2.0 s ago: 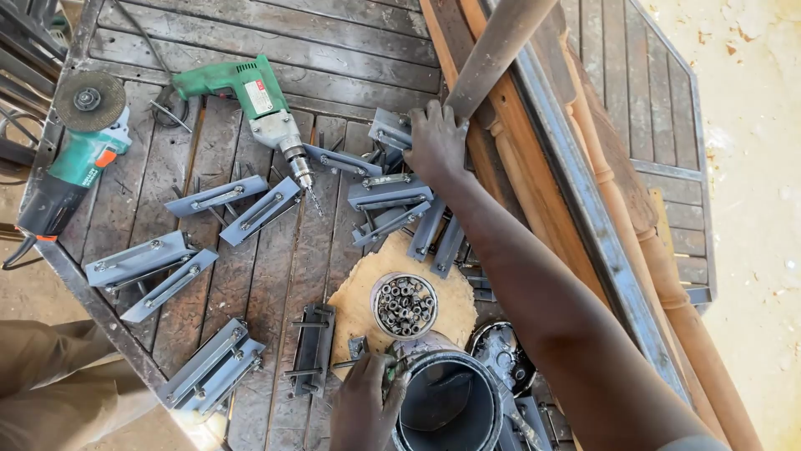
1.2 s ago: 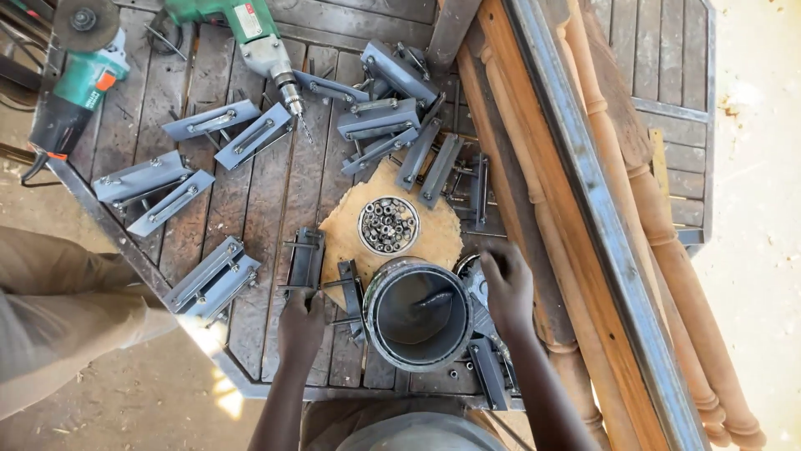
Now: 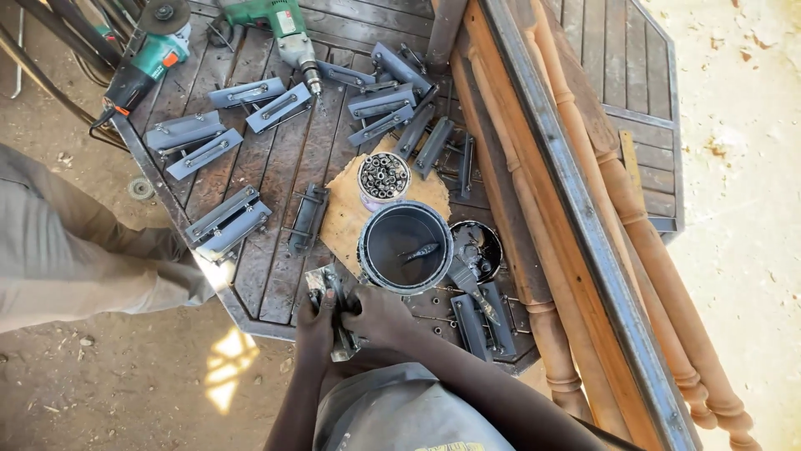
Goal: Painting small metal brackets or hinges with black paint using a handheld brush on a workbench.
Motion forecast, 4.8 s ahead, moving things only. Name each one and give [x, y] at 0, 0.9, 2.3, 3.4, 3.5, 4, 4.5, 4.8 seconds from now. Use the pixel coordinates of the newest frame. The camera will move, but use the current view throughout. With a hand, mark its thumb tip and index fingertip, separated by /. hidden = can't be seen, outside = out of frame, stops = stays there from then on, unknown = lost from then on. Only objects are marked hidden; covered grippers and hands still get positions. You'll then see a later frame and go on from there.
metal angle bracket with two holes: [333, 311] [333, 322] [321, 348] [338, 338] [338, 337] [326, 327] [323, 323] [325, 316]
thin metal U-bolt: hidden hidden [327, 267] [313, 283] stops
left hand: [330, 290]/[333, 286] [326, 292]/[328, 306] [300, 314]/[317, 323] [323, 327]/[322, 337] [324, 327]/[321, 339] [308, 309]/[314, 308] [312, 310]/[318, 309] [311, 312]/[315, 322]
right hand: [345, 316]/[353, 309] [341, 318]/[341, 328] [335, 312]/[337, 276] [335, 335]/[346, 330] [335, 334]/[341, 340] [320, 344]/[332, 343] [322, 330]/[325, 342] [334, 307]/[331, 323]

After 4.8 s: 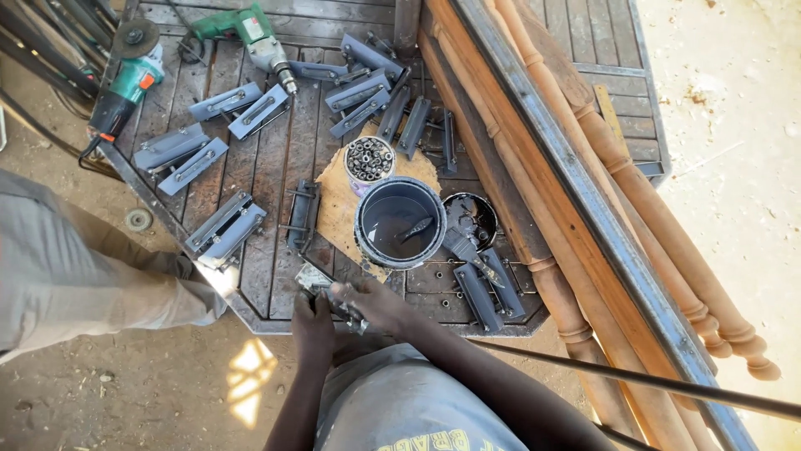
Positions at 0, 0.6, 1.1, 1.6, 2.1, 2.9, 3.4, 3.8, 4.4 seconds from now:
metal angle bracket with two holes: [330, 296] [347, 297] [336, 293] [312, 284] [310, 332] [275, 321] [316, 322] [341, 306] [345, 305]
thin metal U-bolt: hidden hidden hidden [354, 269] [343, 302] [332, 275] hidden hidden hidden
left hand: [317, 296]/[322, 305] [308, 299]/[331, 299] [296, 298]/[302, 304] [266, 306]/[277, 305] [301, 314]/[316, 314] [256, 316]/[267, 315] [315, 303]/[317, 303] [339, 332]/[321, 305] [298, 313]/[306, 331]
right hand: [337, 283]/[337, 301] [343, 326]/[349, 303] [360, 369]/[353, 327] [364, 296]/[371, 277] [351, 305]/[353, 300] [336, 288]/[333, 259] [332, 300]/[341, 281] [366, 270]/[375, 284] [371, 264]/[383, 276]

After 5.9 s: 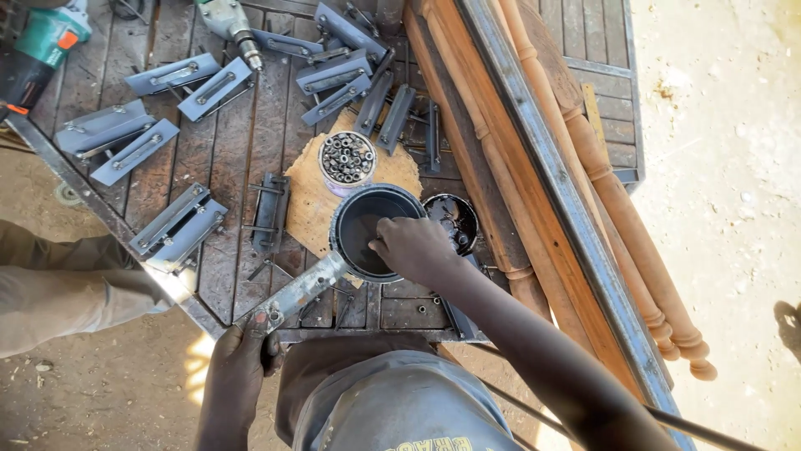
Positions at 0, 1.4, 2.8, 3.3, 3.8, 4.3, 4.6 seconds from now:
metal angle bracket with two holes: [295, 294] [277, 291] [300, 248] [305, 252] [315, 242] [325, 238] [346, 236]
flat paintbrush: hidden [450, 258] [522, 217] [437, 228] [376, 215] [404, 229] [450, 230]
left hand: [261, 313]/[266, 343] [245, 321]/[260, 323] [273, 284]/[283, 307] [278, 286]/[291, 310] [288, 277]/[297, 303] [295, 269]/[308, 295] [312, 263]/[325, 287]
right hand: [371, 243]/[389, 240] [451, 267]/[468, 258] [543, 185]/[528, 193] [456, 200]/[451, 207] [361, 216]/[371, 211] [404, 236]/[403, 225] [452, 208]/[446, 226]

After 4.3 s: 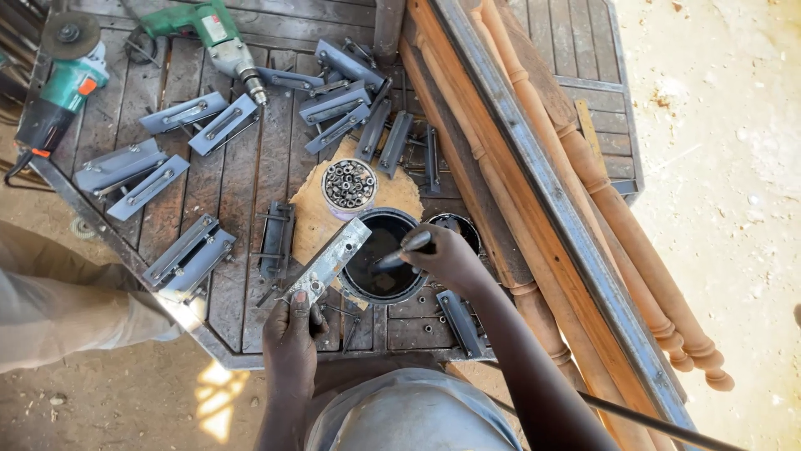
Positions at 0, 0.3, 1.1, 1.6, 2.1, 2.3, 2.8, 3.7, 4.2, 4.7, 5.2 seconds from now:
metal angle bracket with two holes: [328, 263] [349, 261] [348, 263] [366, 265] stops
flat paintbrush: [403, 252] [443, 250] [456, 252] [422, 238] [441, 225] [467, 218] [474, 217] [424, 233] [428, 234] [422, 234] [412, 243]
left hand: [300, 294]/[313, 319] [317, 288]/[329, 311] [321, 289]/[332, 314] [340, 282]/[350, 306] [332, 283]/[342, 301] [331, 283]/[341, 304] [327, 286]/[338, 304] [333, 283]/[343, 301] [332, 281]/[343, 298] [334, 279]/[344, 287] [334, 275]/[349, 283]
right hand: [405, 258]/[403, 247] [450, 229]/[444, 246] [461, 245]/[458, 242] [425, 233]/[423, 231] [443, 221]/[443, 221] [466, 209]/[472, 216] [473, 207]/[478, 213] [418, 233]/[418, 233] [424, 234]/[426, 235] [415, 231]/[417, 233] [408, 239]/[407, 238]

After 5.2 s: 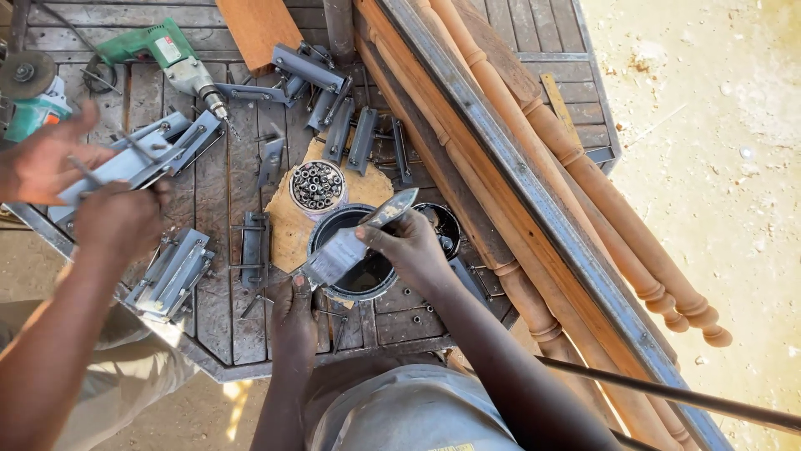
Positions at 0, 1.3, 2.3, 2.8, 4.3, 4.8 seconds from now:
metal angle bracket with two holes: [329, 262] [359, 272] [347, 256] [339, 255] [288, 277] [337, 268]
flat paintbrush: [363, 236] [368, 223] [368, 215] [402, 203] [351, 238] [375, 224]
left hand: [298, 278]/[317, 284] [320, 315]/[320, 317] [304, 311]/[308, 311] [306, 305]/[312, 294] [264, 333]/[264, 312] [304, 316]/[307, 313]
right hand: [357, 232]/[358, 231] [363, 217]/[363, 220] [363, 204]/[369, 206] [396, 200]/[401, 196] [335, 232]/[353, 233] [388, 212]/[382, 218]

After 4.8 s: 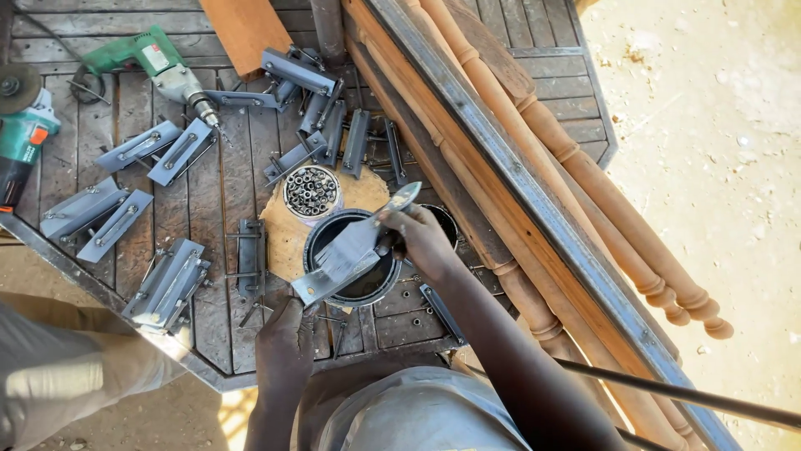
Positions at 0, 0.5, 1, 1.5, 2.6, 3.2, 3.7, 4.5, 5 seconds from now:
metal angle bracket with two holes: [335, 273] [319, 277] [323, 273] [326, 270] [327, 268] [331, 267] [330, 275] [321, 286] [333, 306]
flat paintbrush: [372, 228] [386, 218] [391, 209] [371, 214] [382, 208] [350, 220] [402, 216] [419, 215] [401, 228]
left hand: [304, 323]/[306, 320] [293, 319]/[295, 295] [290, 325]/[297, 293] [297, 315]/[302, 290] [291, 324]/[301, 312] [294, 316]/[298, 319] [295, 326]/[302, 320] [287, 340]/[297, 321] [311, 357]/[306, 343]
right hand: [384, 216]/[379, 222] [396, 203]/[398, 208] [400, 199]/[398, 203] [382, 202]/[374, 209] [400, 192]/[389, 198] [362, 208]/[354, 215] [408, 202]/[407, 213] [429, 202]/[428, 208] [413, 215]/[410, 220]

